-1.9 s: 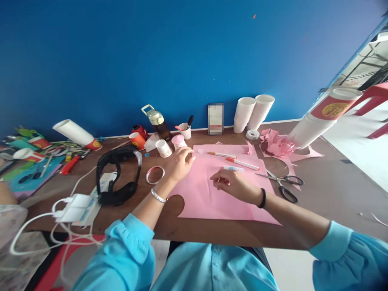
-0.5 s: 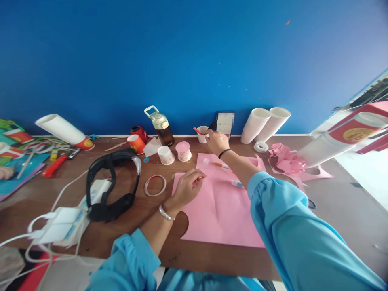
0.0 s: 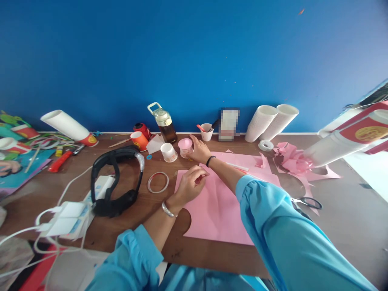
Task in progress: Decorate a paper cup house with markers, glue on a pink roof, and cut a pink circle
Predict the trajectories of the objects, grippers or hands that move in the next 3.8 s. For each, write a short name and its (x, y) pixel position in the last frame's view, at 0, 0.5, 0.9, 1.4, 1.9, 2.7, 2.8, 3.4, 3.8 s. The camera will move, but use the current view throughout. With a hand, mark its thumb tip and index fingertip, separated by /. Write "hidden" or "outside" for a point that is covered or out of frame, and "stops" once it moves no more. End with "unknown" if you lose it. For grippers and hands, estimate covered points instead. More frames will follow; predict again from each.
paper cup house with pink roof: (186, 147) (188, 138) stops
white and blue glue tube: (241, 182) (241, 182) (241, 182) (241, 182) (241, 182) (231, 176) (232, 178) (233, 185) (248, 172)
left hand: (203, 176)/(208, 177) (204, 177)/(209, 178) (195, 166)/(197, 162) (195, 165)/(194, 160) (212, 173)/(217, 166) (241, 183)/(230, 175) (242, 185)/(231, 177) (238, 188)/(234, 180) (235, 203)/(235, 190)
right hand: (185, 155)/(188, 135) (191, 144)/(193, 138) (206, 147)/(205, 146) (210, 156)/(204, 152) (251, 174)/(247, 171) (251, 184)/(248, 178) (249, 185)/(246, 179) (240, 188)/(237, 185) (255, 176)/(251, 173)

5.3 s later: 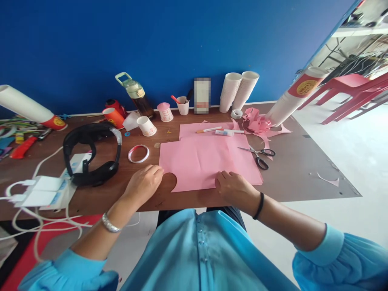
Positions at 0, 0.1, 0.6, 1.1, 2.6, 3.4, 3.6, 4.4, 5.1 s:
pink paper sheet with round cutout: (208, 163) (209, 164) (207, 161) (208, 161) (217, 157) stops
metal bangle ring: (139, 154) (139, 154) (139, 154) (139, 154) (140, 153) (191, 155) (192, 155) (202, 162) (201, 162)
left hand: (160, 173)/(164, 176) (163, 174)/(165, 175) (163, 175)/(166, 173) (161, 172)/(163, 170) (143, 162)/(145, 161) (189, 163)/(191, 166) (191, 163)/(193, 165) (198, 171)/(203, 172) (188, 171)/(187, 173)
right hand: (220, 183)/(220, 187) (221, 186)/(221, 188) (217, 187)/(218, 188) (218, 185)/(218, 188) (240, 180)/(237, 184) (249, 180)/(242, 181) (250, 181)/(243, 181) (232, 178)/(228, 180) (208, 171)/(210, 177)

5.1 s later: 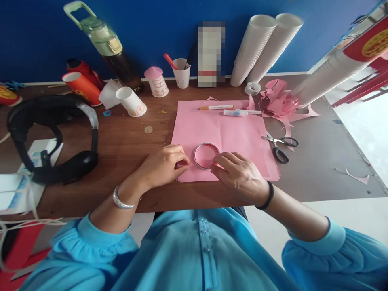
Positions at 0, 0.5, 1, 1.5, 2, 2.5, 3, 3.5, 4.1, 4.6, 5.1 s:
metal bangle ring: (207, 156) (205, 155) (202, 156) (201, 156) (202, 156) (202, 156) (202, 156) (199, 162) (203, 161) stops
left hand: (188, 164)/(186, 167) (188, 167)/(186, 170) (188, 167)/(186, 170) (188, 167)/(186, 168) (181, 162)/(179, 174) (182, 165)/(181, 175) (183, 170)/(178, 177) (180, 151)/(181, 155) (194, 164)/(198, 163) stops
right hand: (215, 166)/(216, 172) (215, 164)/(216, 171) (213, 166)/(213, 171) (212, 167)/(213, 171) (236, 175)/(234, 180) (238, 175)/(236, 183) (244, 172)/(241, 178) (213, 171)/(211, 173) stops

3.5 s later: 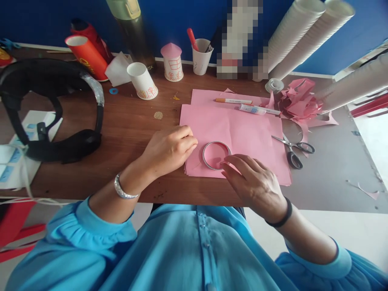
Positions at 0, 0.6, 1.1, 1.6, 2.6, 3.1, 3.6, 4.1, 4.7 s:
white marker with orange tip: (236, 101) (236, 101) (236, 101) (236, 101) (236, 101) (236, 101) (236, 101) (221, 94) (282, 86)
orange marker cap: (220, 99) (220, 99) (220, 99) (220, 99) (220, 99) (220, 99) (220, 99) (208, 95) (199, 116)
left hand: (193, 142)/(192, 147) (207, 158)/(210, 157) (207, 158)/(209, 157) (206, 157)/(212, 156) (221, 197)/(231, 154) (221, 199)/(230, 158) (218, 199)/(229, 157) (217, 116)/(219, 87) (204, 117)/(205, 115)
right hand: (226, 168)/(223, 170) (226, 168)/(222, 169) (227, 168)/(224, 170) (227, 170)/(222, 170) (230, 173)/(223, 166) (254, 161)/(243, 158) (248, 97)/(243, 99) (232, 92)/(226, 95) (291, 83)/(295, 83)

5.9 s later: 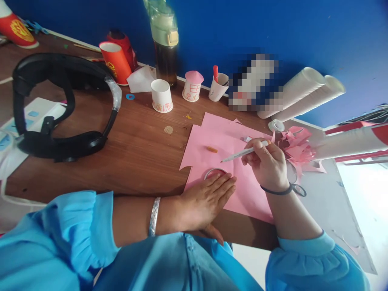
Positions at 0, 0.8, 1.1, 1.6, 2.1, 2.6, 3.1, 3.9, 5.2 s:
white marker with orange tip: (244, 152) (207, 155) (210, 152) (233, 149) (266, 163) (293, 184) (298, 212) (284, 250) (284, 262)
left hand: (227, 243)/(234, 186) (225, 238)/(234, 185) (226, 241)/(234, 185) (221, 244)/(233, 186) (215, 238)/(234, 185) (218, 236)/(239, 184) (223, 230)/(230, 178) (220, 224)/(233, 179) unknown
right hand: (256, 140)/(249, 148) (199, 148)/(207, 156) (200, 145)/(206, 154) (226, 140)/(226, 149) (250, 153)/(243, 159) (257, 167)/(252, 170) (260, 198)/(253, 194) (253, 245)/(249, 236) (253, 254)/(259, 249)

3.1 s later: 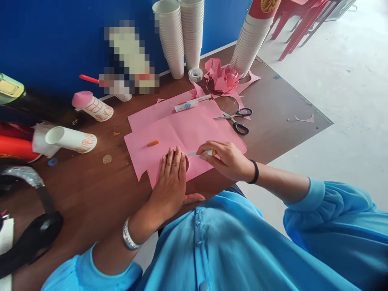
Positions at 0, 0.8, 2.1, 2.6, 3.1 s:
white marker with orange tip: (199, 153) (202, 186) (214, 186) (165, 209) (167, 200)
right hand: (200, 155)/(197, 155) (206, 195)/(200, 192) (215, 199)/(202, 199) (169, 218)/(153, 218) (168, 205)/(164, 202)

